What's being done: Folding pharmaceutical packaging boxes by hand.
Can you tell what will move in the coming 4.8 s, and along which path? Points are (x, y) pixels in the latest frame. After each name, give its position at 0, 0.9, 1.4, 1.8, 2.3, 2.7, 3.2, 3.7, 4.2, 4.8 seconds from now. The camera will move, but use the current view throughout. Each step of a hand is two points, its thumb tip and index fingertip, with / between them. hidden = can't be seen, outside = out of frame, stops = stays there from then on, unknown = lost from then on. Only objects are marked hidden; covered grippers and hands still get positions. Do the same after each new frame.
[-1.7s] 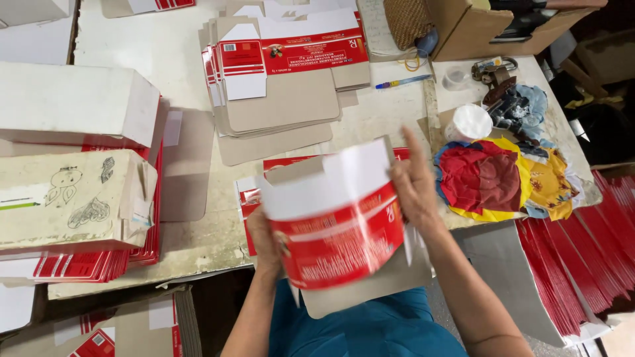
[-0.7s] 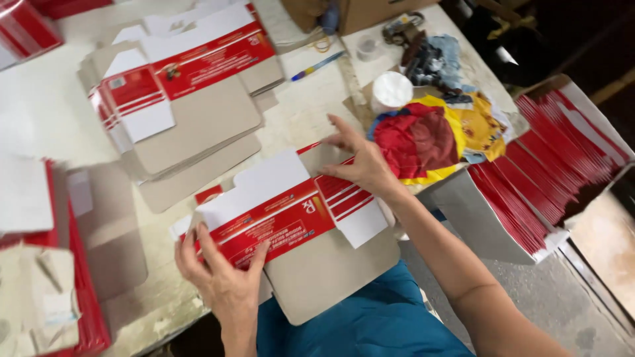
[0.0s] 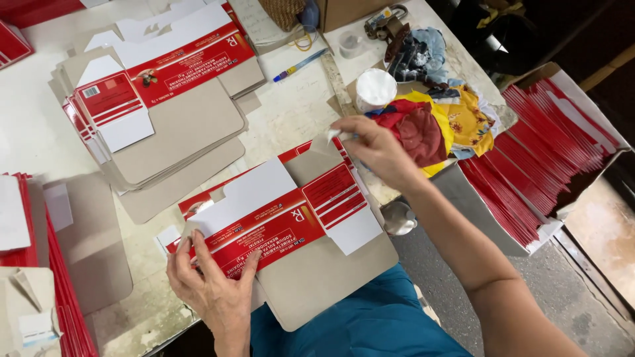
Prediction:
red and white medicine carton: (288, 236) (286, 237) (278, 237) (271, 253) (287, 259) (291, 259) (300, 261) (312, 257) (320, 247) (312, 252)
left hand: (260, 254)/(196, 235) (257, 250)/(200, 244) (258, 251)/(205, 252) (228, 213)/(217, 165) (285, 243)/(263, 243) (282, 243)/(269, 251) (308, 243)/(293, 250) (316, 234)/(301, 245) (319, 227)/(305, 242) (300, 217)/(283, 215)
right hand: (346, 143)/(335, 127) (263, 192)/(235, 187) (273, 208)/(240, 205) (320, 186)/(353, 134) (308, 232)/(278, 176) (348, 188)/(365, 132) (297, 206)/(255, 145) (257, 220)/(197, 195) (280, 213)/(210, 183) (296, 211)/(225, 162)

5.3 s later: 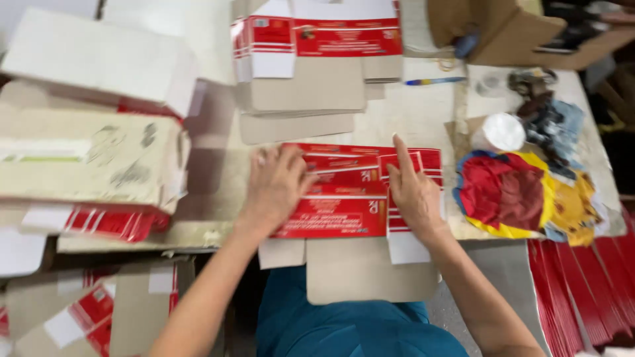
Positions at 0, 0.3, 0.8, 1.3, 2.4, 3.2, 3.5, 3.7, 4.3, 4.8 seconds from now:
red and white medicine carton: (342, 223) (352, 215) (357, 215) (353, 222) (382, 227) (385, 224) (376, 230) (372, 229) (363, 289) (363, 289)
red and white medicine carton: (322, 48) (322, 48) (322, 48) (322, 48) (322, 48) (322, 48) (322, 48) (334, 62) (356, 206) (427, 210)
red cloth pad: (501, 190) (501, 190) (501, 190) (501, 190) (440, 189) (517, 200) (512, 197) stops
left hand: (311, 173)/(299, 163) (184, 134)/(188, 85) (171, 124)/(179, 79) (255, 139)/(249, 105) (349, 217)/(336, 185) (366, 206)/(351, 163) (368, 210)/(350, 164) (367, 212)/(347, 166) (336, 197)/(321, 166) (306, 171)/(299, 143)
right hand: (393, 169)/(404, 135) (393, 153)/(406, 120) (394, 156)/(405, 121) (394, 156)/(407, 122) (406, 193)/(429, 152) (477, 180)/(524, 147) (339, 135)/(347, 61) (329, 133)/(313, 68) (429, 178)/(464, 124) (537, 160)/(535, 148)

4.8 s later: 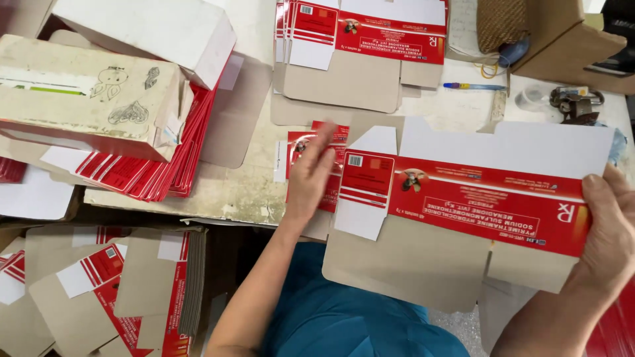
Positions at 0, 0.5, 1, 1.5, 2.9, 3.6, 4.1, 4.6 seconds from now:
red and white medicine carton: (456, 213) (412, 186) (419, 181) (389, 174) stops
stack of folded red cartons: (164, 159) (164, 159) (164, 159) (164, 159) (189, 154) (190, 149) (172, 155) (172, 155)
left hand: (339, 155)/(335, 127) (366, 168)/(339, 120) (373, 177)/(349, 131) (113, 165)/(65, 164) (33, 165)/(16, 149) (36, 157)/(18, 150) (301, 195)/(294, 163) (331, 198)/(326, 162)
right hand: (590, 176)/(588, 164) (511, 150)/(572, 113) outside (229, 80)/outside (254, 14)/outside outside outside unknown

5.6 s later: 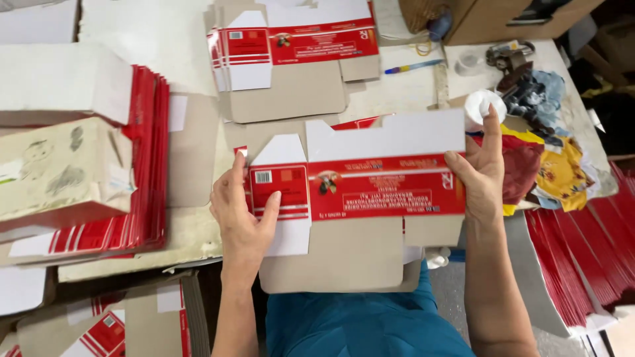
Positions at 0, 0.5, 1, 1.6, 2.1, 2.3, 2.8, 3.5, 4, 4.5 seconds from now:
red and white medicine carton: (310, 211) (332, 223) (326, 126) stops
red and white medicine carton: (357, 198) (408, 187) (459, 175) (358, 196) (346, 194) (342, 198) (334, 195) (354, 197) (357, 204) (353, 201)
left hand: (277, 199)/(241, 158) (311, 192)/(284, 156) (296, 179)/(277, 143) (272, 158)/(278, 144) (272, 164)/(273, 147) (272, 172)/(232, 146) (278, 176)/(235, 135) (324, 206)/(279, 170) stops

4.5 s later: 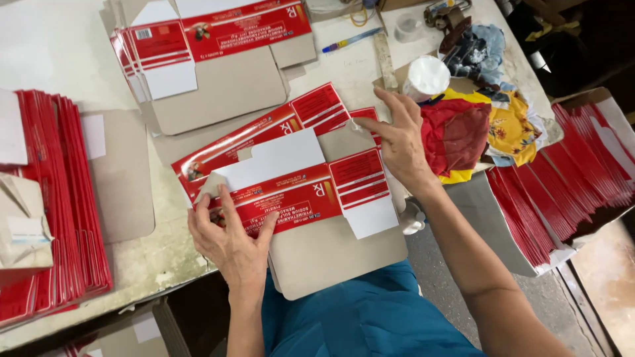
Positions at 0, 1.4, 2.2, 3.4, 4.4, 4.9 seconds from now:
red and white medicine carton: (308, 208) (291, 225) (319, 244) (299, 215) (291, 227) (343, 128)
red and white medicine carton: (218, 45) (218, 45) (218, 45) (223, 38) (250, 106) (296, 184)
left hand: (278, 215)/(222, 189) (275, 162)/(274, 143) (319, 212)/(302, 211) (297, 182)/(260, 146) (291, 183)/(255, 144) (240, 175)/(221, 144)
right hand: (388, 136)/(362, 123) (342, 195)/(333, 115) (313, 191)/(259, 133) (221, 117)/(178, 49) (259, 159)/(206, 148) (353, 137)/(380, 77)

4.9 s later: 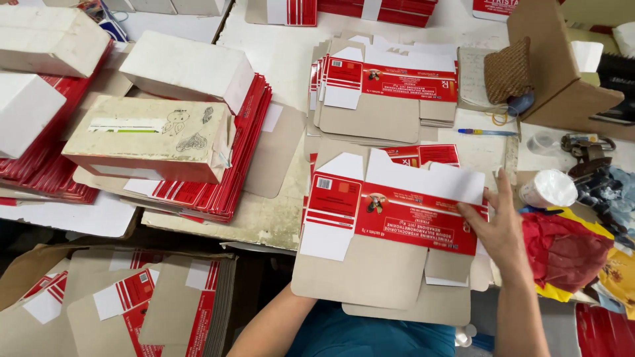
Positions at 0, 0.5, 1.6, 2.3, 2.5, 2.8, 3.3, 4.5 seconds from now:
red and white medicine carton: (392, 223) (468, 247) (395, 235) (401, 236) (410, 240) (408, 238) (416, 242) (409, 233)
left hand: (366, 190)/(361, 164) (341, 187)/(343, 164) (326, 197)/(323, 182) (366, 236)/(332, 189) (373, 238)/(338, 187) (374, 237)/(349, 194) (370, 239)/(345, 198) (374, 235)/(343, 214)
right hand: (463, 206)/(509, 170) (593, 221)/(608, 203) (424, 209)/(460, 173) (445, 212)/(479, 177) (456, 217)/(490, 181) (478, 212)/(497, 191) (502, 210)/(483, 198) (368, 199)/(347, 190)

